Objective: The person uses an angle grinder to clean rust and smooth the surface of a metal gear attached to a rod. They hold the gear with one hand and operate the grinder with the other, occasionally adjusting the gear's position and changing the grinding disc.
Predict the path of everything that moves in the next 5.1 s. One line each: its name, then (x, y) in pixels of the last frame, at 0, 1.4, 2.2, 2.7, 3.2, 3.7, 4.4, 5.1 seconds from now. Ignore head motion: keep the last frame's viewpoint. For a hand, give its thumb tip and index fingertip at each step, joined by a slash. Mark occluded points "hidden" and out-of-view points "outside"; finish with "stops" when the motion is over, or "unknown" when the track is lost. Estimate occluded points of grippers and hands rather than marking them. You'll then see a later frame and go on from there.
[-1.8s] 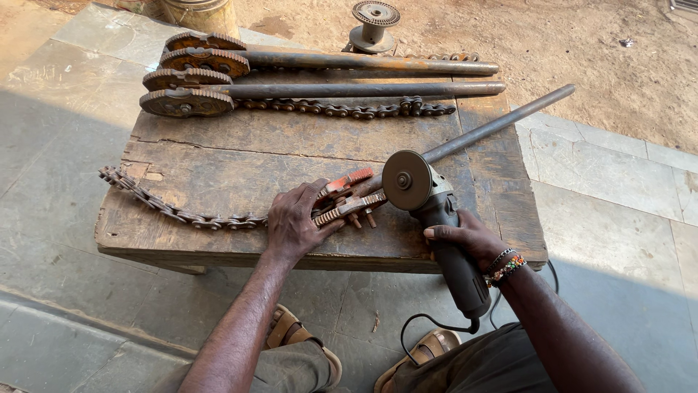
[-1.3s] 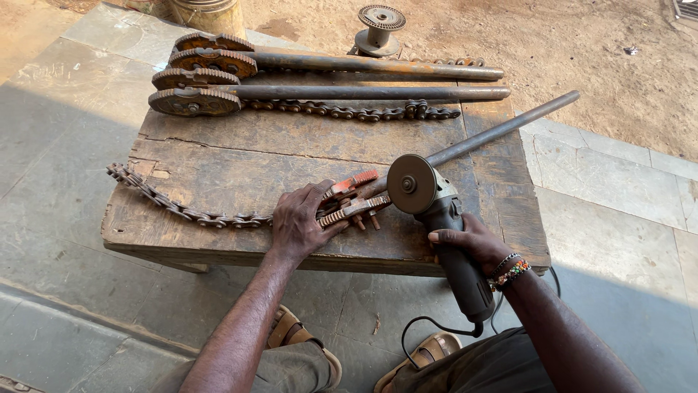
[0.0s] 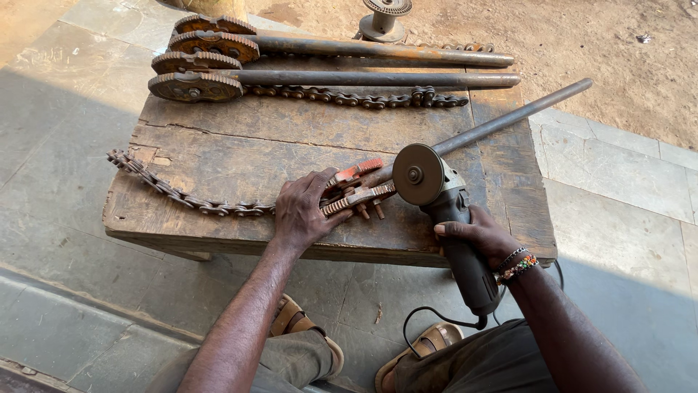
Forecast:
dark corded angle grinder: (452, 222) (483, 219) (484, 216) (496, 216) (495, 221) (494, 224) (493, 220) (491, 215)
left hand: (357, 216)/(333, 172) (396, 236)/(387, 189) (366, 202)/(338, 167) (360, 184)/(341, 163) (349, 161)/(339, 160) (351, 156)/(343, 158) (348, 156)/(341, 156) (361, 186)/(342, 160)
right hand: (442, 231)/(448, 217) (514, 198)/(460, 210) (523, 197)/(463, 208) (537, 209)/(475, 221) (531, 216)/(475, 226) (526, 210)/(474, 227) (522, 208)/(473, 225) (517, 204)/(471, 221)

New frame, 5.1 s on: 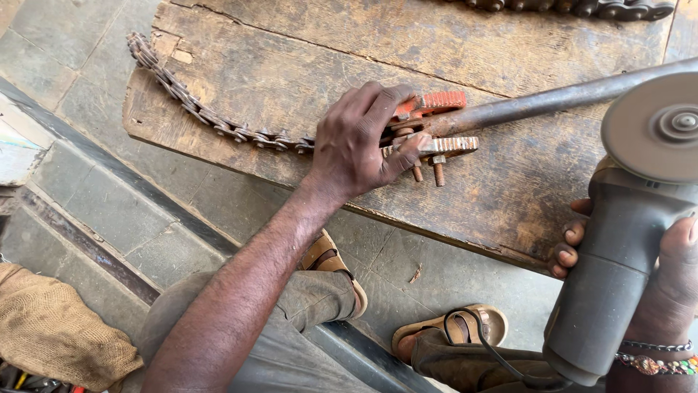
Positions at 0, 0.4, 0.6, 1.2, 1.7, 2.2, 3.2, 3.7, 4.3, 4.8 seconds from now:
dark corded angle grinder: (630, 221) (632, 220) (631, 219) (634, 227) (631, 223) (624, 221) (619, 224) (608, 222) (588, 228) (572, 229)
chain pipe wrench with red toothed jaws: (420, 129) (408, 129) (415, 132) (427, 122) (427, 122) (439, 126) (429, 129) (436, 130) (479, 137) (415, 147)
left hand: (422, 140)/(403, 90) (431, 151)/(428, 83) (431, 171)/(438, 109) (425, 179)/(429, 150) (434, 187)/(444, 142) (449, 189)/(461, 127) (428, 175)/(440, 147) (415, 176)/(431, 113) (466, 183)/(491, 116) (571, 191)/(600, 64)
right hand: outside/(586, 215) (697, 220)/(590, 216) (695, 221)/(591, 215) outside/(591, 220) outside/(588, 219) (691, 227)/(588, 222) (674, 218)/(580, 211) (655, 215)/(584, 207) (588, 238)/(559, 233) (570, 236)/(557, 212)

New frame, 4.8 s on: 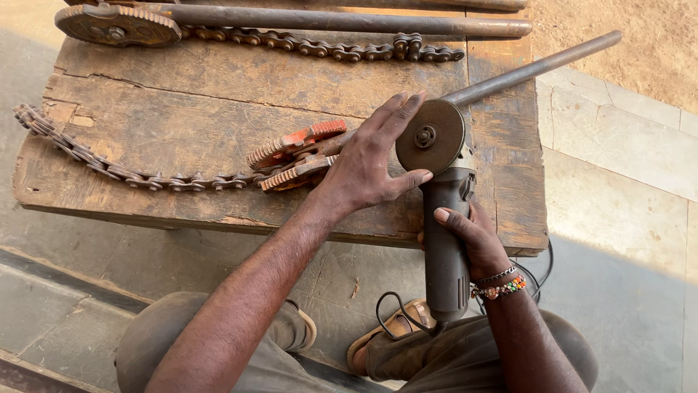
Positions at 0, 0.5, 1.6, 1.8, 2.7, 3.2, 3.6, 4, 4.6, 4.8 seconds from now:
left hand: (432, 180)/(422, 94) (434, 184)/(413, 93) (373, 167)/(348, 103) (298, 187)/(265, 124) (309, 187)/(269, 131) (318, 190)/(279, 120) (315, 183)/(289, 135) (315, 191)/(290, 145) (361, 234)/(379, 195) (447, 310)/(421, 264)
right hand: (441, 213)/(434, 202) (438, 215)/(435, 204) (448, 212)/(439, 205) (451, 208)/(441, 207) (449, 207)/(441, 208) (444, 210)/(437, 212) (438, 216)/(434, 214) (439, 214)/(435, 207) (483, 183)/(435, 198) (490, 190)/(438, 204)

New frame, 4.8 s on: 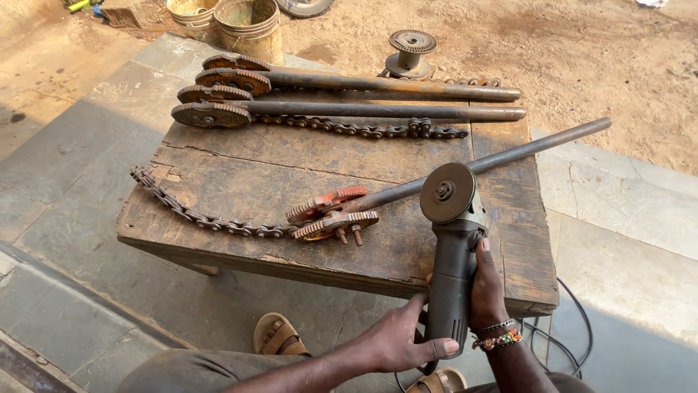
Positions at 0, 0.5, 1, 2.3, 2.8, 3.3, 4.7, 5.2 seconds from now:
dark corded angle grinder: (453, 255) (418, 265) (424, 265) (403, 230) (402, 227) (408, 234) stops
left hand: (447, 352)/(426, 310) (426, 354)/(419, 322) (432, 357)/(416, 307) (316, 243)/(304, 207) (317, 243)/(305, 206) (317, 243)/(307, 208) stops
right hand: (486, 244)/(443, 256) (448, 269)/(404, 262) (454, 258)/(411, 258) (387, 239)/(403, 224) (386, 236)/(402, 220) (392, 244)/(414, 225) (393, 248)/(409, 224) (391, 248)/(409, 225)

